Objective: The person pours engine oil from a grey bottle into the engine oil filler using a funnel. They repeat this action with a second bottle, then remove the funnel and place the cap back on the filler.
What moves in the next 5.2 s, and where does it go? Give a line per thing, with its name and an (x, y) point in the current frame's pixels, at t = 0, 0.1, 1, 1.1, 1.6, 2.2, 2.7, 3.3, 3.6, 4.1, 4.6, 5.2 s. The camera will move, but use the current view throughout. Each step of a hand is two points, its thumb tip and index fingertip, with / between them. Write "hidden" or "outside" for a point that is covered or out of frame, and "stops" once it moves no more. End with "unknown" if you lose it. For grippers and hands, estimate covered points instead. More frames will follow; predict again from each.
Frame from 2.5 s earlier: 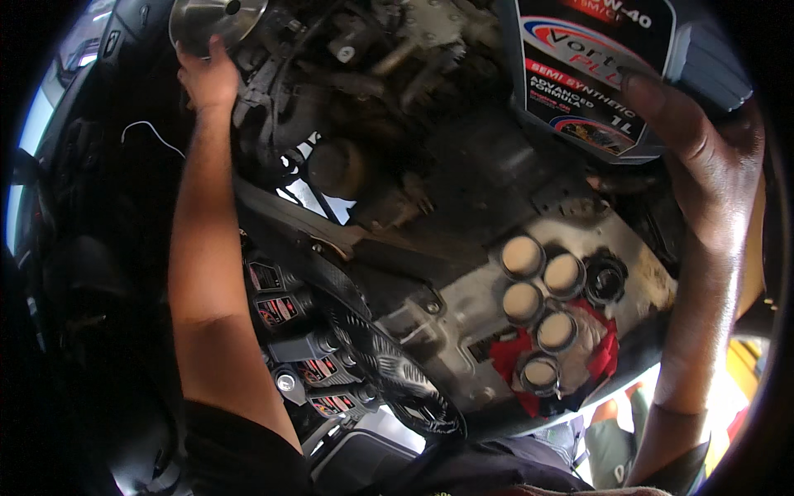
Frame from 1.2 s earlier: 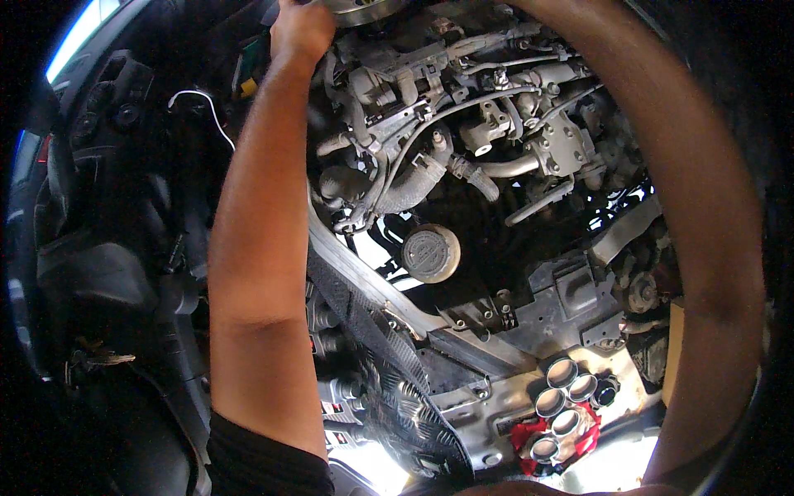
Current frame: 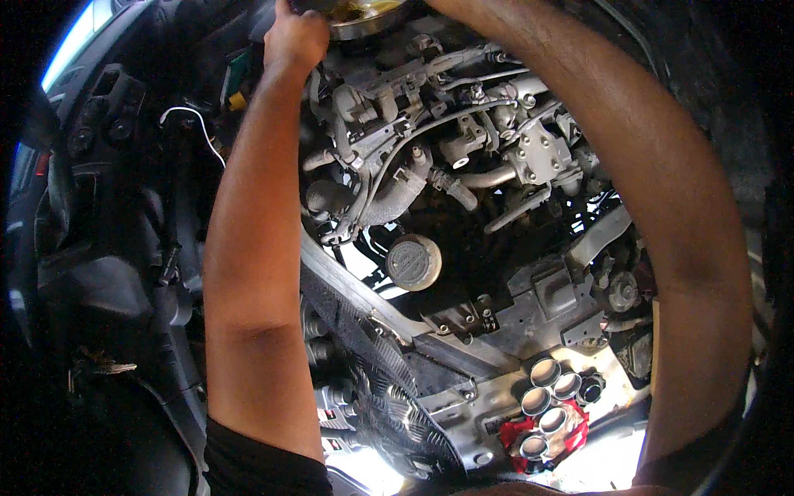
left hand: (308, 14)/outside (308, 20)/outside (300, 17)/outside (302, 11)/outside (301, 18)/outside (300, 17)/outside (296, 16)/outside (301, 19)/(286, 1) (305, 24)/outside (303, 21)/outside (292, 18)/outside (299, 24)/(285, 3)

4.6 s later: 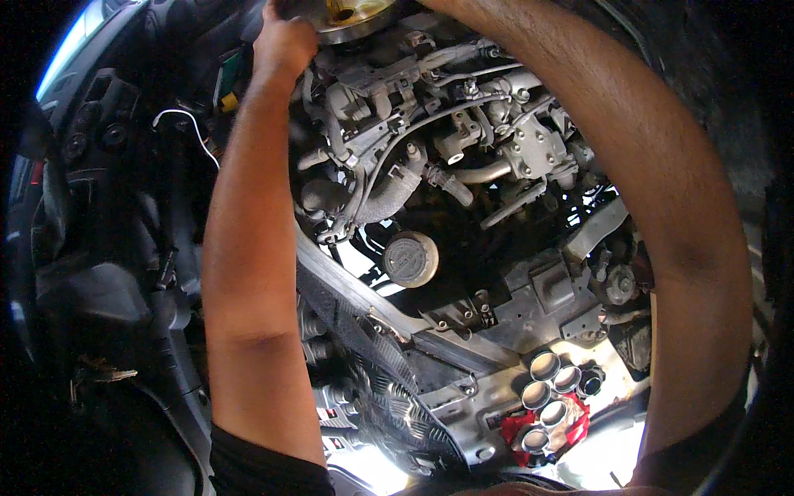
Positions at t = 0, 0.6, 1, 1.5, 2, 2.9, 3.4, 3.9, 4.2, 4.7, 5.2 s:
left hand: (284, 18)/outside (291, 23)/(276, 2) (299, 14)/outside (298, 13)/outside (295, 16)/outside (294, 17)/outside (296, 18)/outside (298, 20)/(275, 0) stops

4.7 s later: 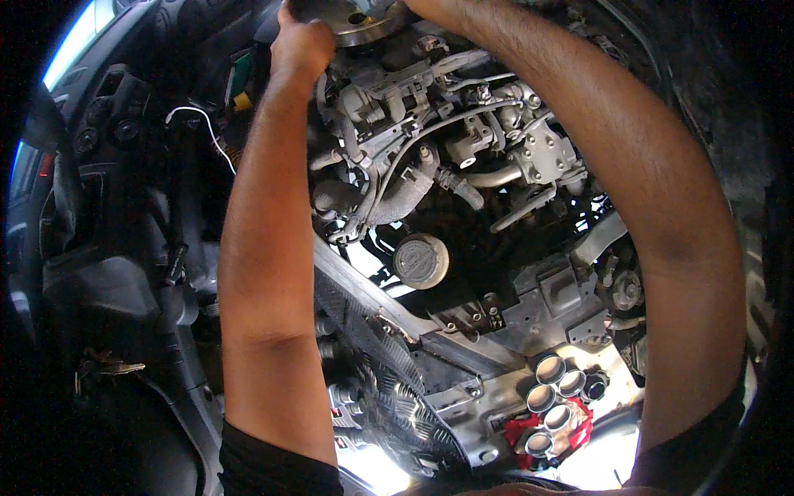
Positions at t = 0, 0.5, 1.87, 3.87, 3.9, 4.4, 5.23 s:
grey engine oil bottle: (378, 5) (387, 4) hidden hidden hidden hidden (557, 166)
metal funnel: (356, 19) (356, 19) (358, 23) (354, 25) (353, 26) (352, 24) (346, 38)
left hand: (314, 24)/(290, 4) (313, 26)/(288, 5) (315, 50)/(278, 16) (322, 46)/(293, 11) (321, 45)/(293, 11) (320, 42)/(295, 9) (335, 44)/(286, 15)
right hand: outside outside outside outside outside (442, 1)/outside (635, 122)/(629, 83)

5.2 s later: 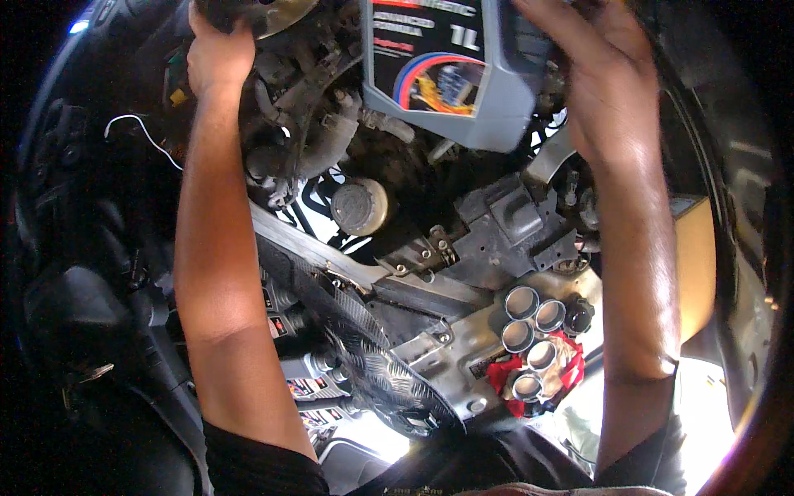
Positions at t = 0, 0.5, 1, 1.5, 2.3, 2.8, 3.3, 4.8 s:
grey engine oil bottle: (457, 62) (587, 168) (564, 248) (580, 387) outside outside outside outside
grey bottle cap: (526, 387) (526, 387) (526, 387) (526, 387) (558, 478) outside outside hidden
metal funnel: (263, 11) (254, 31) hidden hidden (260, 1) stops
left hand: (243, 18)/(194, 5) (239, 36)/(182, 29) unknown
right hand: outside (649, 185)/(661, 131) (682, 234)/(696, 184) (655, 404)/(687, 352) (578, 483)/(604, 478) outside outside outside

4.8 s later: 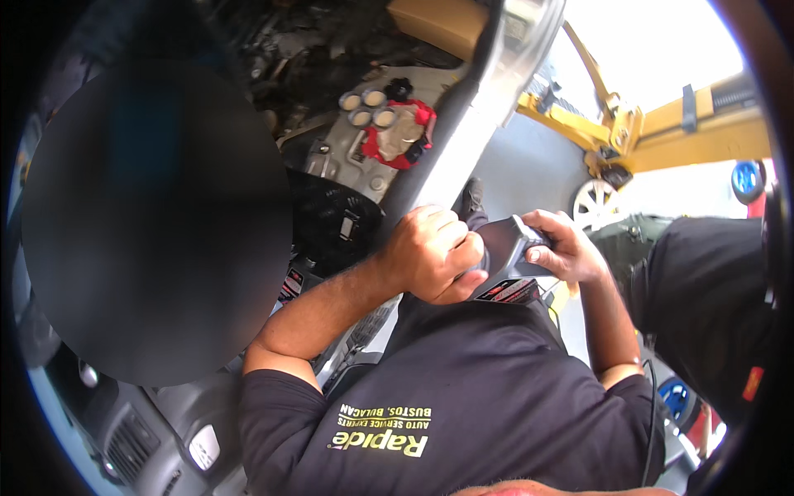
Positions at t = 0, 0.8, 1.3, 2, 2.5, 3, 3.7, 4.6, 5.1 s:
grey engine oil bottle: (509, 254) (567, 144) (572, 99) (567, 103) stops
grey engine oil bottle: (317, 327) (317, 327) (317, 327) (317, 327) (317, 327) (317, 327) (321, 325) (297, 261) (338, 157)
grey bottle cap: hidden (578, 138) (573, 98) hidden hidden hidden hidden hidden hidden
left hand: (485, 272)/(466, 249) (491, 214)/(495, 190) (510, 156)/(511, 138) (465, 155)/(465, 137) (323, 186)/(310, 182) (306, 295)/(296, 299) (346, 317)/(314, 293) (354, 258)/(261, 258) (381, 178)/(310, 129)
right hand: (521, 260)/(513, 225) (569, 151)/(577, 156) (562, 109)/(576, 110) (513, 199)/(515, 190) (514, 200)/(515, 184) (499, 201)/(493, 180) (488, 207)/(479, 188) (428, 215)/(406, 196) (363, 160)/(344, 113)

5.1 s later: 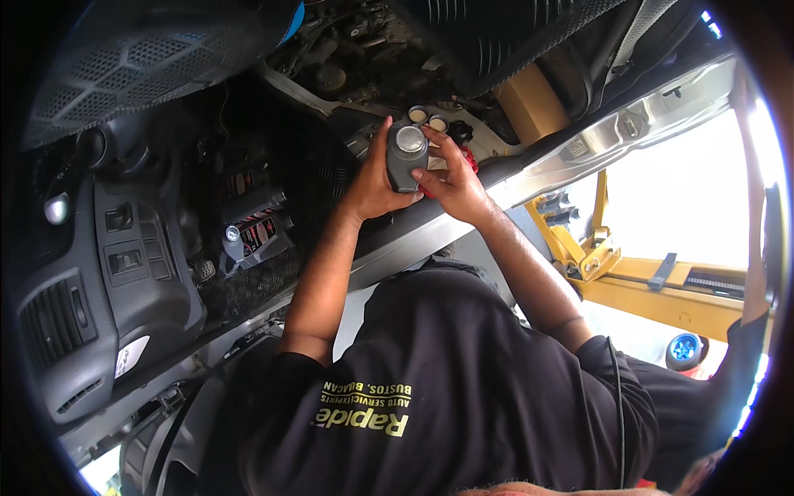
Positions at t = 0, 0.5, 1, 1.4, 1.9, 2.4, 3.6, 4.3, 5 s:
left hand: (417, 194)/(389, 118) (421, 180)/(395, 118) (424, 182)/(395, 120) (405, 159)/(391, 117) (391, 116)/(382, 114) (394, 118)/(392, 114) (379, 123)/(371, 115) (387, 120)/(384, 117) (392, 179)/(382, 112)
right hand: (416, 172)/(426, 126) (435, 131)/(438, 125) (425, 148)/(430, 143) (412, 219)/(427, 144) (376, 185)/(419, 142) (388, 181)/(418, 138) (388, 186)/(414, 137) (386, 186)/(412, 136) (378, 200)/(411, 149)

